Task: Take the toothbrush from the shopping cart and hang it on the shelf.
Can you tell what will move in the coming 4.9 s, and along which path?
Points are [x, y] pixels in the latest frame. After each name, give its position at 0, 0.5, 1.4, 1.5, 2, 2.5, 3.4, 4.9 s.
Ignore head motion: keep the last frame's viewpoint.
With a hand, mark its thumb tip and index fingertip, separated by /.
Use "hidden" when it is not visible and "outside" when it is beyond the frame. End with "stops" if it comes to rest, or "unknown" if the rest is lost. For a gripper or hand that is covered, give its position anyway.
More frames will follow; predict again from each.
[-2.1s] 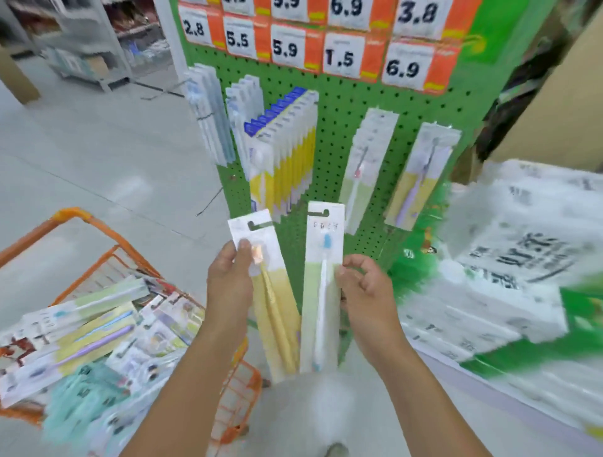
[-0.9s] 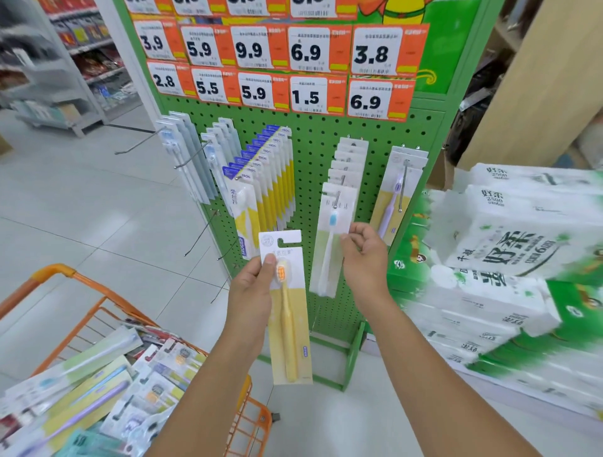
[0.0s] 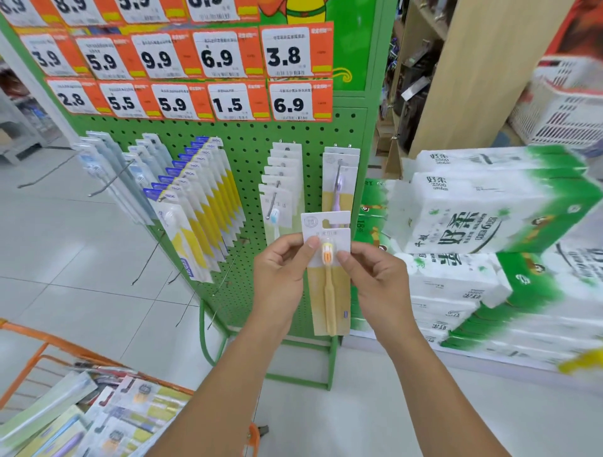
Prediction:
yellow toothbrush pack: [329, 275] [327, 261] [335, 207] stops
purple toothbrush pack: [61, 445] [61, 445] [61, 445] [61, 445] [61, 445] [61, 445] outside [252, 373]
white toothbrush pack with blue bristles: [40, 411] [40, 411] [40, 411] [40, 411] [40, 411] [40, 411] [13, 435] [294, 355]
left hand: [317, 241]/[319, 241] [315, 227]/[316, 228] [289, 232]/[284, 237] [278, 232]/[265, 233] [265, 221]/[262, 212] [159, 373]/[159, 368] outside [260, 336]/[260, 326]
right hand: [341, 254]/[333, 245] [341, 243]/[334, 234] [352, 199]/[357, 200] [347, 218]/[359, 217] [286, 235]/[295, 221] [217, 357]/[217, 352] outside [280, 337]/[284, 336]

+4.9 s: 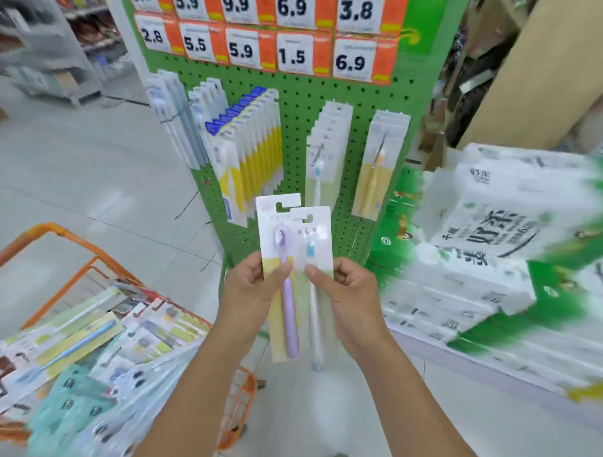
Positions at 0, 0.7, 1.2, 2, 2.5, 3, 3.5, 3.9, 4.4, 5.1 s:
purple toothbrush pack: [284, 279] [254, 237] [277, 232] [354, 227] [375, 182] [374, 177] stops
white toothbrush pack with blue bristles: [316, 287] [309, 218] [314, 194] stops
blue toothbrush pack: [61, 356] [61, 356] [61, 356] [61, 356] [61, 356] [61, 356] [61, 356] [64, 364] [76, 363] [17, 364]
white toothbrush pack with green bristles: [66, 323] [66, 323] [66, 323] [66, 323] [66, 323] [66, 323] [66, 323] [66, 325] [79, 332] [32, 320]
left hand: [288, 265]/[290, 257] [258, 236]/[255, 225] [282, 234]/[278, 219] [358, 226]/[354, 222] [347, 195]/[347, 189] [262, 264]/[263, 262] outside outside [16, 385]/[16, 389] outside
right hand: [307, 269]/[310, 269] [313, 199]/[314, 219] [317, 198]/[323, 202] [374, 217]/[365, 215] [389, 170]/[384, 174] [305, 266]/[305, 264] [68, 352]/[72, 336] [41, 352]/[34, 318] [73, 346]/[63, 330] outside/[12, 286]

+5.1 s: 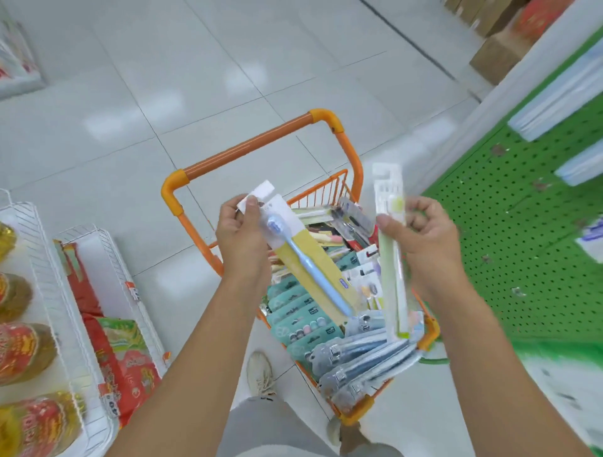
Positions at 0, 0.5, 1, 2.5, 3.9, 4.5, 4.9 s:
blue toothbrush pack: [303, 256] [528, 317] outside outside outside outside outside
white toothbrush pack with green bristles: [395, 253] [569, 389] outside outside stops
left hand: [252, 200]/[253, 199] [602, 299]/[591, 297] outside outside outside [565, 354]/[567, 349] [304, 304]/[301, 306]
right hand: [376, 220]/[397, 207] outside outside outside outside outside [379, 317]/[381, 304]

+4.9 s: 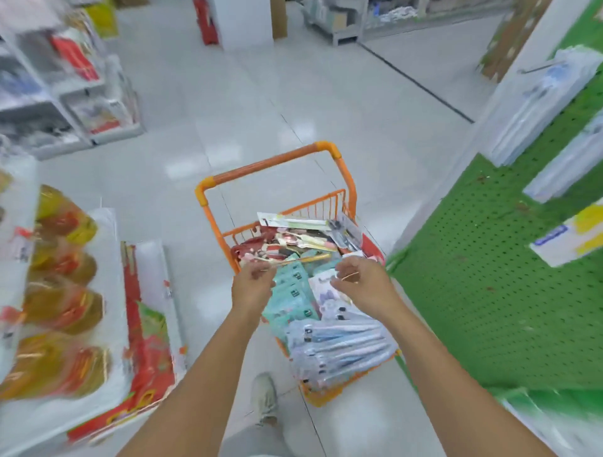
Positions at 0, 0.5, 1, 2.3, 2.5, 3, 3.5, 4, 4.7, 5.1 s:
white toothbrush pack with green bristles: [294, 222] [299, 228] [314, 229] [501, 398] [567, 426] outside outside outside outside outside
yellow toothbrush pack: [301, 260] [301, 260] [288, 256] [476, 365] [544, 388] [584, 322] [602, 333] outside outside outside
left hand: [275, 268]/[272, 269] [254, 246]/[249, 241] [260, 243]/[257, 253] [541, 325]/[538, 333] outside outside outside outside outside outside
right hand: [331, 284]/[335, 274] [282, 230]/[289, 209] [291, 221]/[297, 212] [534, 387]/[530, 385] outside outside outside outside outside outside

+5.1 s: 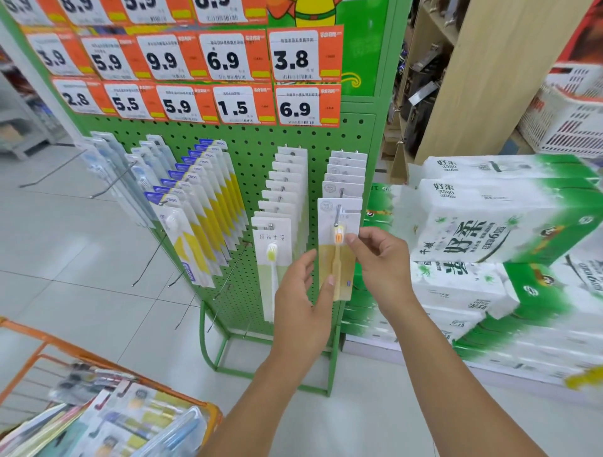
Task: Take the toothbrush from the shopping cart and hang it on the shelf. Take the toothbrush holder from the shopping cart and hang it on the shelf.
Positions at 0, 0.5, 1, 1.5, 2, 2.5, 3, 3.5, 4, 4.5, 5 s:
yellow toothbrush pack: [337, 250] [333, 234] [315, 276] hidden hidden hidden hidden hidden hidden hidden hidden
orange shopping cart: [99, 410] [99, 410] [99, 410] [114, 444] [101, 444] [40, 440] outside stops
red hooked toothbrush pack: hidden hidden [17, 443] [17, 443] [17, 443] [17, 443] [17, 443] outside outside outside [96, 379]
red hooked toothbrush pack: hidden hidden outside outside outside outside outside outside outside outside [141, 354]
left hand: [330, 277]/[317, 249] [326, 269]/[326, 257] [121, 441]/[119, 436] outside outside outside outside outside outside outside [67, 357]/[76, 352]
right hand: [349, 235]/[346, 240] [347, 240]/[351, 238] [166, 456]/[168, 441] [151, 455]/[189, 431] [136, 438]/[170, 427] [85, 429]/[126, 415] outside/[15, 347] outside outside outside [81, 361]/[88, 353]

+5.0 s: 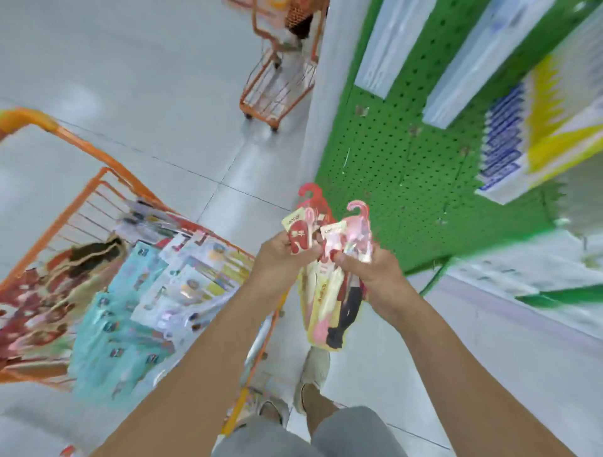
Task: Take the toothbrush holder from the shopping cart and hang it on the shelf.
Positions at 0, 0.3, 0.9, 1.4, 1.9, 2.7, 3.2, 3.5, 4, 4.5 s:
red hooked toothbrush pack: [341, 278] [347, 236] [327, 210] [334, 198] [345, 154] [355, 142] stops
red hooked toothbrush pack: [309, 250] [284, 232] [293, 219] [301, 217] [311, 214] [322, 213] [336, 159] [342, 153] [348, 157] [348, 157]
left hand: [322, 249]/[317, 243] [304, 221]/[296, 222] [308, 204]/[306, 195] [315, 205]/[313, 193] [327, 199]/[326, 190] [334, 200]/[331, 194] [323, 180]/[312, 169] [317, 180]/[312, 172] [269, 208]/[268, 205] [105, 282]/[92, 277]
right hand: [335, 256]/[336, 248] [360, 222]/[359, 226] [332, 201]/[331, 204] [338, 190]/[337, 195] [352, 147]/[356, 163] [342, 203]/[338, 197] [350, 159]/[345, 161] [358, 145]/[358, 146] [293, 222]/[296, 216] [132, 251]/[134, 232]

